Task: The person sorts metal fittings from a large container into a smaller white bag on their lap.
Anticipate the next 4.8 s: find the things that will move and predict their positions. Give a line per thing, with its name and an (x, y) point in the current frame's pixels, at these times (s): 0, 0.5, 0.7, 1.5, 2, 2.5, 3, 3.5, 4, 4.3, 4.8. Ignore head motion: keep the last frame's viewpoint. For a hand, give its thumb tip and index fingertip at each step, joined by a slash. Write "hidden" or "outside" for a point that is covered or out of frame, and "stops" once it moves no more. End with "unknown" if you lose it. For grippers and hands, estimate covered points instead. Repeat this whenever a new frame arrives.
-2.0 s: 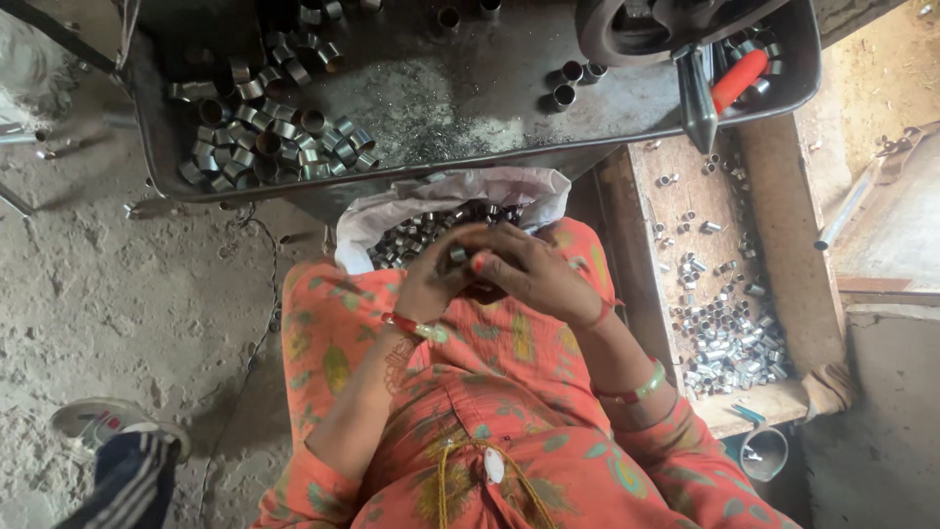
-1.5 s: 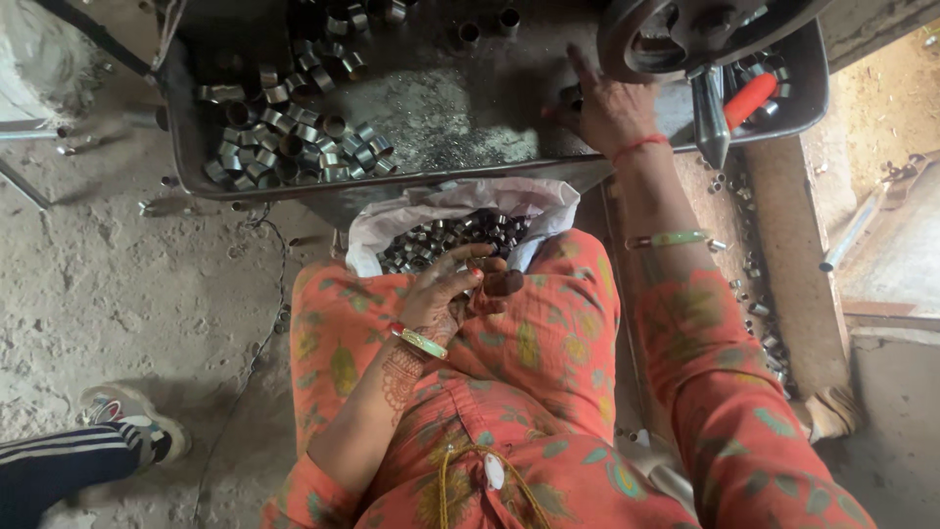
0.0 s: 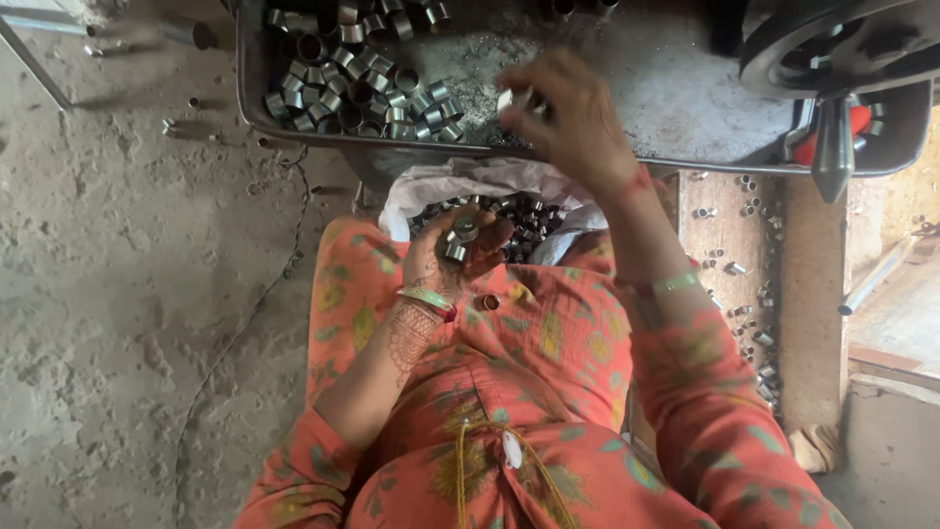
single metal ring: (489, 303) (489, 303) (483, 325) hidden hidden hidden hidden hidden hidden hidden hidden
left hand: (449, 214)/(475, 212) (456, 213)/(466, 201) (431, 214)/(449, 209) (419, 256)/(407, 249) (402, 227)/(378, 220) (384, 229)/(370, 233) (401, 225)/(389, 214) (476, 287)/(470, 286) (505, 96)/(485, 77) (498, 72)/(483, 55) (491, 68)/(479, 46)
right hand: (509, 122)/(510, 90) (513, 304)/(502, 295) (483, 327)/(472, 318) (531, 261)/(529, 250) (566, 225)/(617, 197) (606, 233)/(617, 229) (540, 232)/(550, 229) (489, 229)/(495, 206) (526, 32)/outside outside (438, 28)/outside

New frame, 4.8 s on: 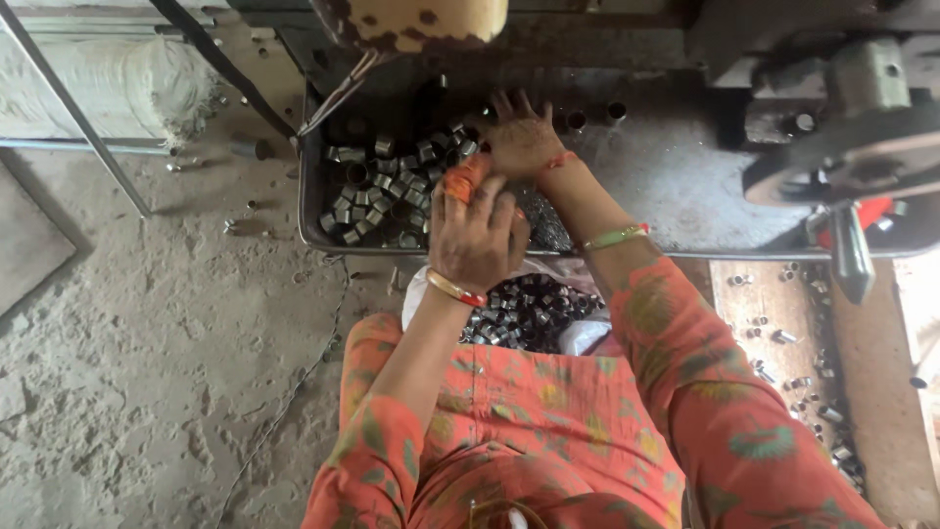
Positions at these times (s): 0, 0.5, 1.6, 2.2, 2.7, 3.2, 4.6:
handful of metal rings: hidden (591, 111) (520, 374) (547, 365) (538, 367) (512, 387) hidden
handful of metal rings: hidden (545, 230) (545, 230) (545, 230) (545, 230) (545, 230) (619, 194)
left hand: (516, 213)/(505, 195) (516, 196)/(507, 182) (487, 362)/(504, 345) (502, 342)/(499, 313) (513, 356)/(509, 330) (496, 352)/(518, 351) (458, 333)/(487, 339)
right hand: (469, 166)/(462, 113) (591, 126)/(596, 102) (544, 365)/(535, 341) (576, 356)/(561, 334) (564, 343)/(533, 336) (518, 355)/(520, 342) (609, 206)/(619, 176)

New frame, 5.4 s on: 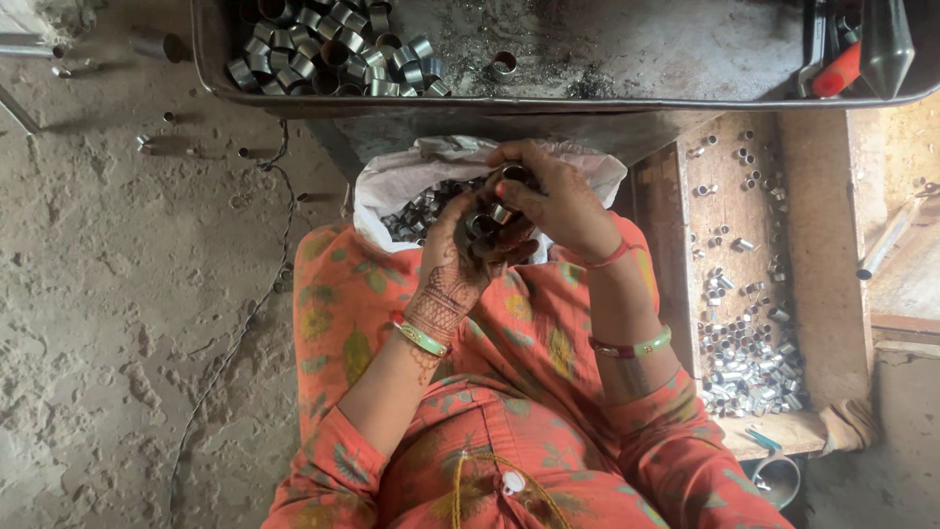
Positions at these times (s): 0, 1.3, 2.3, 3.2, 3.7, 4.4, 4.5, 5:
handful of metal rings: (495, 209) (458, 227) (434, 231) (456, 229) (455, 214) (485, 225) (485, 230) hidden
single metal ring: (504, 65) (504, 65) (504, 65) (455, 43) hidden hidden hidden hidden
handful of metal rings: hidden hidden hidden hidden (429, 51) (508, 189) (515, 190) (522, 211)
left hand: (466, 194)/(501, 188) (449, 210)/(460, 203) (422, 213)/(437, 205) (450, 216)/(457, 201) (434, 184)/(458, 180) (468, 188)/(489, 180) (472, 189)/(492, 183) (475, 196)/(471, 182)
right hand: (502, 188)/(495, 163) (497, 223)/(496, 213) (459, 316)/(449, 300) (446, 75)/(439, 22) (431, 78)/(427, 33) (519, 214)/(511, 175) (523, 215)/(513, 180) (526, 226)/(518, 200)

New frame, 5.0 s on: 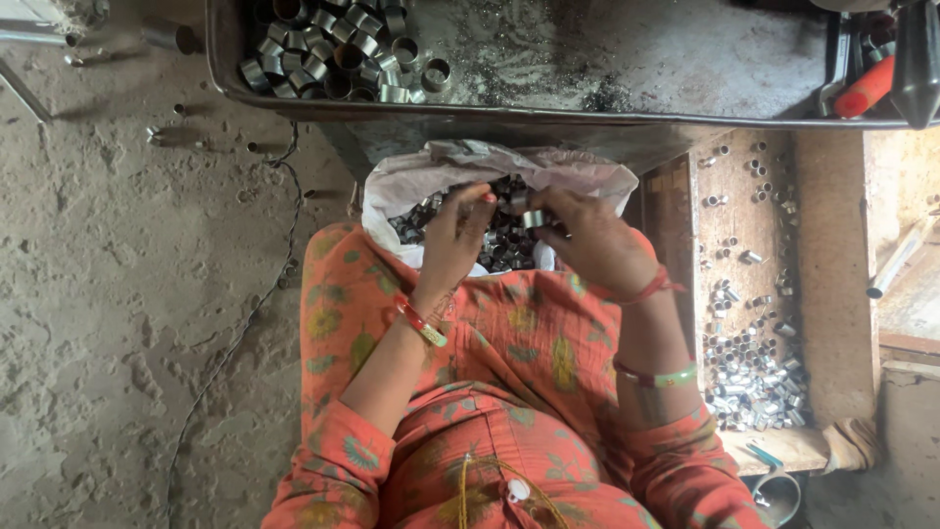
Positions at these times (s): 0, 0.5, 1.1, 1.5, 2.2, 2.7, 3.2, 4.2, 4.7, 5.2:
left hand: (488, 201)/(485, 187) (478, 215)/(474, 189) (456, 213)/(462, 182) (484, 209)/(487, 188) (447, 187)/(464, 191) (466, 201)/(472, 195) (458, 179)/(460, 181) (466, 221)/(469, 204) (469, 225)/(473, 219) (466, 226)/(472, 218)
right hand: (538, 232)/(532, 206) (539, 243)/(538, 224) (536, 198)/(515, 201) (544, 197)/(528, 202) (481, 243)/(487, 204) (496, 232)/(492, 220) (490, 251)/(492, 241) (514, 221)/(520, 214) (484, 245)/(491, 217) (486, 248)/(488, 234)

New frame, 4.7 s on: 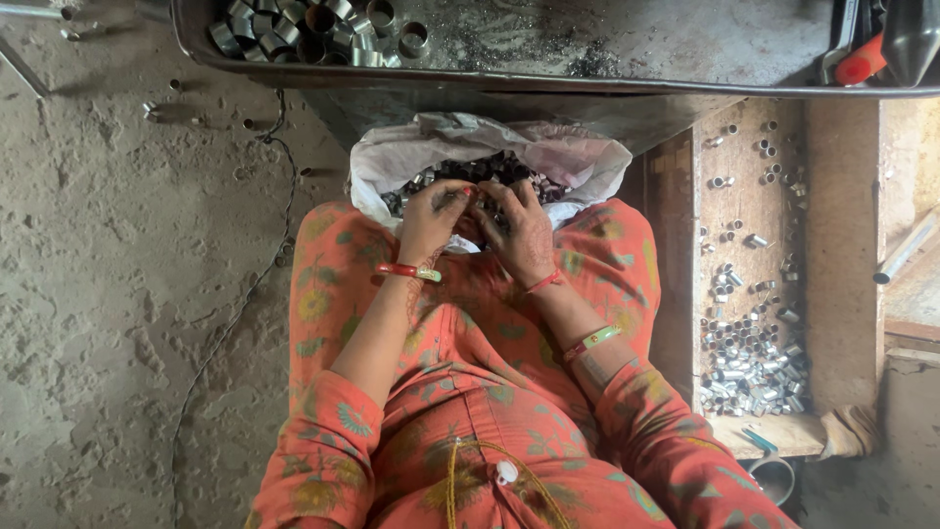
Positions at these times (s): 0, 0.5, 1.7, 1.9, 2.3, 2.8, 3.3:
left hand: (466, 193)/(471, 187) (462, 194)/(470, 187) (458, 225)/(462, 198) (451, 212)/(454, 198) (458, 130)/(471, 106) (456, 121)/(475, 116) outside
right hand: (479, 212)/(487, 183) (482, 216)/(484, 201) (524, 185)/(531, 180) (550, 169)/(551, 167) (543, 161)/(543, 153) (532, 104)/(531, 80) outside

